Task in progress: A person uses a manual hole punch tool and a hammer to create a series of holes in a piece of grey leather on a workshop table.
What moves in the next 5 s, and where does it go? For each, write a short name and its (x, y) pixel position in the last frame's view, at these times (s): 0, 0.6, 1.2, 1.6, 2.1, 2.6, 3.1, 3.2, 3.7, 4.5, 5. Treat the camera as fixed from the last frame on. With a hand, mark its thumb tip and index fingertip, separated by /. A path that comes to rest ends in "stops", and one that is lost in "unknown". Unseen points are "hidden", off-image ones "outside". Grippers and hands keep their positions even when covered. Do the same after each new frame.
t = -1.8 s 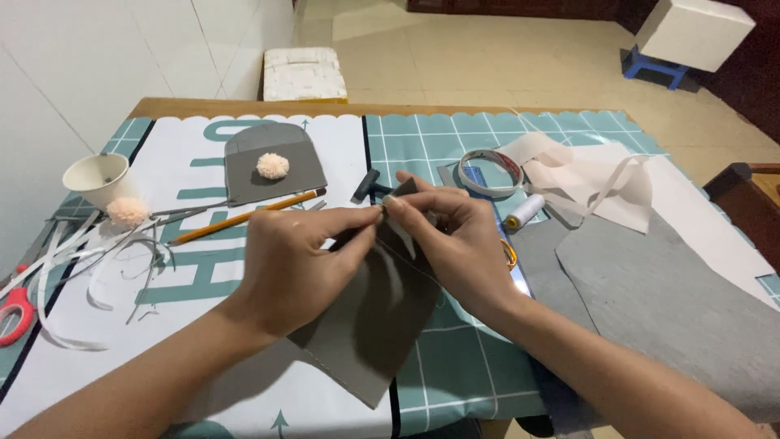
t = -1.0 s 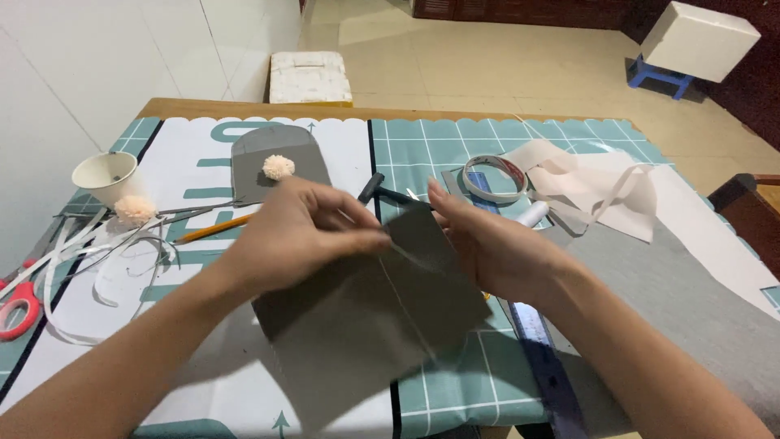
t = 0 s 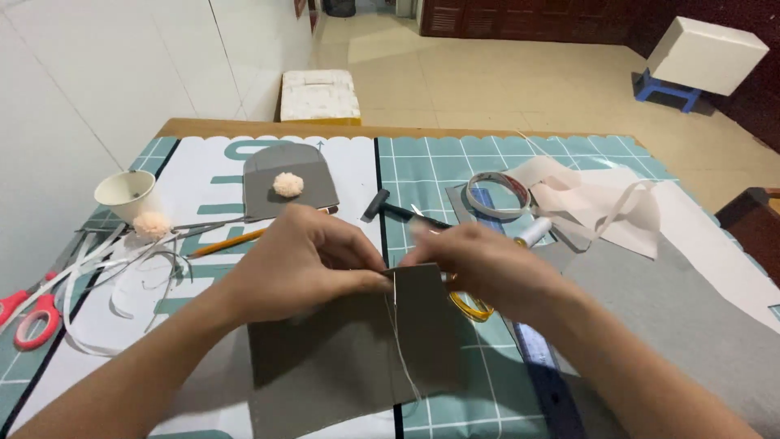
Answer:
rectangular grey leather piece: (351, 348) (344, 353) (324, 346) (308, 363) (295, 370) (311, 348) (311, 363) (311, 363) (297, 378) (299, 368) (299, 368)
metal pronged hole punch: hidden hidden hidden hidden hidden hidden hidden hidden hidden (297, 250) (296, 201)
needle with white thread: (395, 293) (407, 269) (539, 147) (574, 149) (586, 149) (543, 175) hidden hidden hidden hidden hidden
left hand: (384, 284)/(392, 275) (389, 292)/(397, 281) (361, 294)/(366, 278) (347, 308)/(347, 300) (343, 318)/(350, 307) (362, 281)/(356, 298) (342, 238)/(337, 242) (360, 270)/(350, 269) (355, 327)/(349, 317) (313, 247)/(294, 241) (300, 201)/(287, 202)
right hand: (413, 234)/(405, 281) (411, 241)/(402, 255) (556, 141)/(555, 155) (585, 146)/(597, 144) (597, 144)/(603, 143) (555, 172)/(548, 152) (495, 189)/(484, 161) (475, 211)/(464, 185) (434, 257)/(435, 255) (481, 286)/(482, 255) (452, 216)/(453, 217)

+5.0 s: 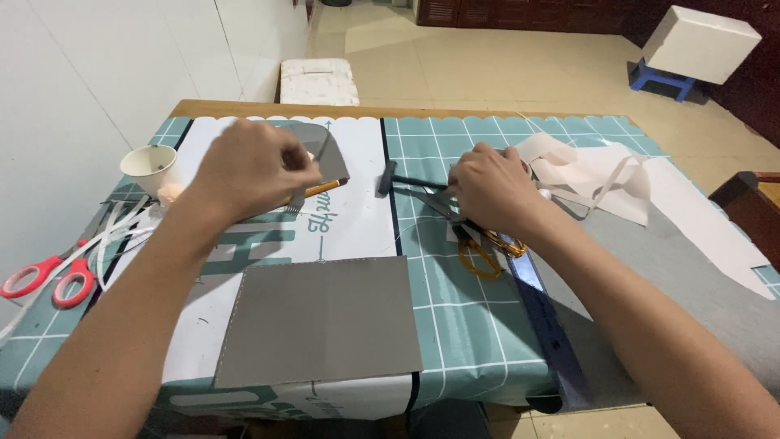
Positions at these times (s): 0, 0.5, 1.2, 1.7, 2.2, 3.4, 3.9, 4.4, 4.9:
small black hammer: (427, 184) (413, 151) (405, 180) (413, 179) stops
metal pronged hole punch: (311, 168) (379, 209) (376, 220) (376, 217) (376, 216) (376, 215) (381, 216) (383, 222) (387, 226)
left hand: (315, 169)/(302, 170) (390, 205)/(384, 211) (384, 211)/(382, 215) (382, 214)/(385, 218) (382, 213)/(384, 216) (384, 217)/(383, 217) (388, 219)/(391, 212) (383, 234)/(401, 209) (385, 240)/(405, 215)
right hand: (456, 186)/(457, 189) (441, 185)/(431, 163) (395, 278)/(391, 204) (397, 280)/(410, 195) (396, 280)/(414, 193) stops

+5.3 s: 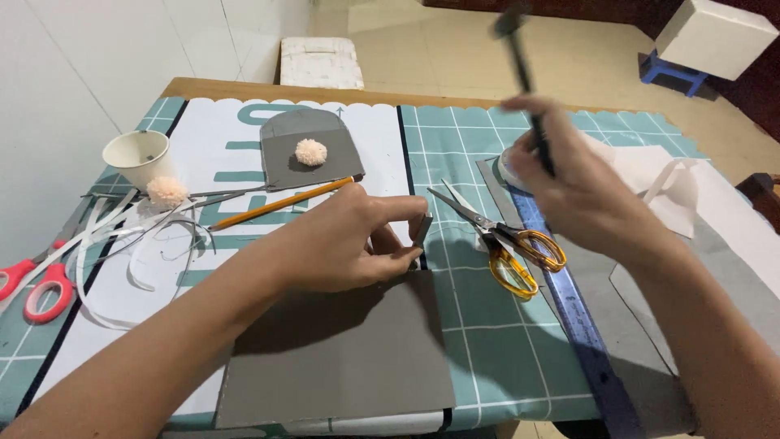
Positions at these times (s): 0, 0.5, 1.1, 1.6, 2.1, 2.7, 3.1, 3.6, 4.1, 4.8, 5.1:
small black hammer: (525, 83) (550, 111) (568, 108) (503, 157) (492, 200) (424, 202) (436, 195) stops
metal pronged hole punch: (419, 241) (415, 240) (415, 240) (416, 240) (416, 238) (415, 237) (399, 198) (409, 226) (409, 226) (422, 231) (426, 234)
left hand: (415, 260)/(408, 249) (415, 257)/(405, 242) (414, 256)/(409, 242) (416, 257)/(404, 250) (416, 257)/(401, 245) (417, 254)/(428, 247) (409, 210)/(417, 207) (418, 228)/(420, 231) (417, 229)/(421, 234) (431, 239)/(437, 230) (436, 248)/(444, 235)
right hand: (514, 154)/(498, 116) (577, 168)/(575, 157) (619, 175)/(607, 161) (589, 200)/(569, 210) (561, 218)/(538, 207) (454, 244)/(430, 230) (428, 288)/(423, 218) (428, 309)/(422, 215) stops

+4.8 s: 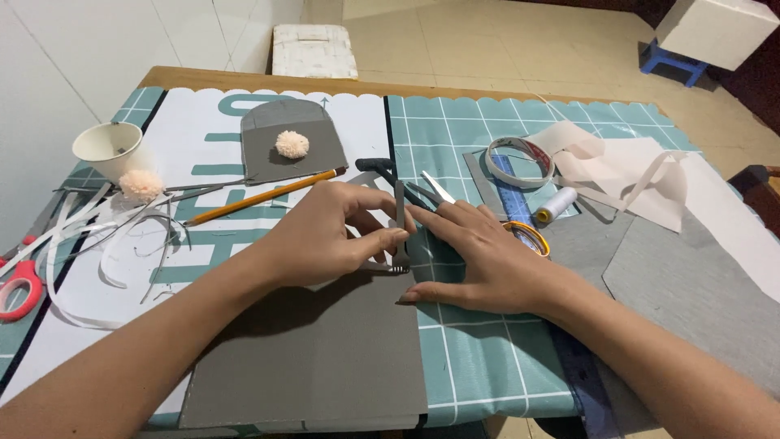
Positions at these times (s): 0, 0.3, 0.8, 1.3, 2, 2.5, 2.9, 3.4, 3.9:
small black hammer: (406, 193) (406, 193) (406, 193) (406, 193) (483, 147) (568, 41) (489, 132) (527, 98) (512, 118)
metal pronged hole punch: (400, 226) (403, 229) (408, 234) (413, 241) (394, 223) stops
left hand: (408, 234)/(416, 225) (412, 243)/(422, 230) (412, 249)/(423, 231) (406, 254)/(417, 240) (396, 236)/(363, 251) (398, 234)/(355, 253) (400, 233)/(351, 248) (398, 235)/(392, 246) (400, 229)/(364, 249)
right hand: (408, 308)/(405, 208) (409, 307)/(406, 208) (410, 306)/(410, 212) (414, 297)/(413, 200) (579, 172)/(554, 169) (615, 125)/(588, 132) (578, 168)/(550, 154) (596, 147)/(568, 138) (591, 146)/(567, 138)

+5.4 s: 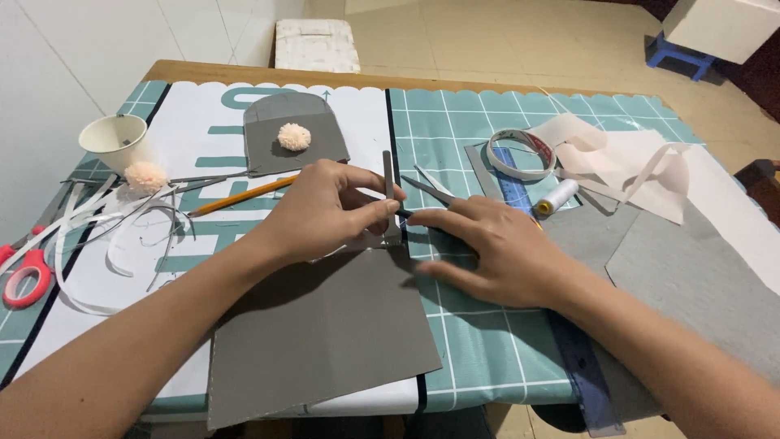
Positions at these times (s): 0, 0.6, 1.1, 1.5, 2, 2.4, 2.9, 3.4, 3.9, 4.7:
metal pronged hole punch: (390, 198) (380, 185) (388, 196) (389, 196) (388, 197) (389, 196) (396, 199) (399, 206) (376, 176) (378, 204)
left hand: (397, 212)/(402, 203) (384, 186)/(392, 182) (393, 201)/(399, 195) (392, 200)/(399, 194) (396, 196)/(401, 205) (396, 197)/(400, 207) (404, 209)/(402, 209) (404, 217)/(403, 213) (387, 180)/(385, 189) (390, 195)/(385, 216)
right hand: (418, 266)/(410, 215) (411, 290)/(411, 214) (413, 292)/(415, 217) (414, 293)/(415, 215) (415, 289)/(410, 218) stops

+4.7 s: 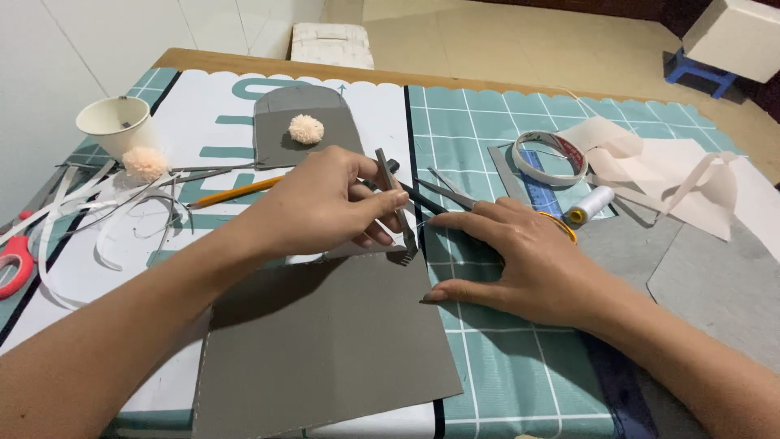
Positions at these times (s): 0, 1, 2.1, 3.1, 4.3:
small black hammer: (424, 202) (424, 202) (449, 216) (536, 126) (571, 94)
metal pronged hole punch: (396, 205) (425, 226) stops
left hand: (409, 194)/(402, 219) (439, 237)/(426, 226) (436, 237)/(417, 235) (439, 232)/(383, 246) (440, 233)/(382, 247)
right hand: (434, 299)/(429, 225) (434, 300)/(433, 226) (463, 231)/(438, 220) (605, 148)/(607, 120) (609, 131)/(626, 99)

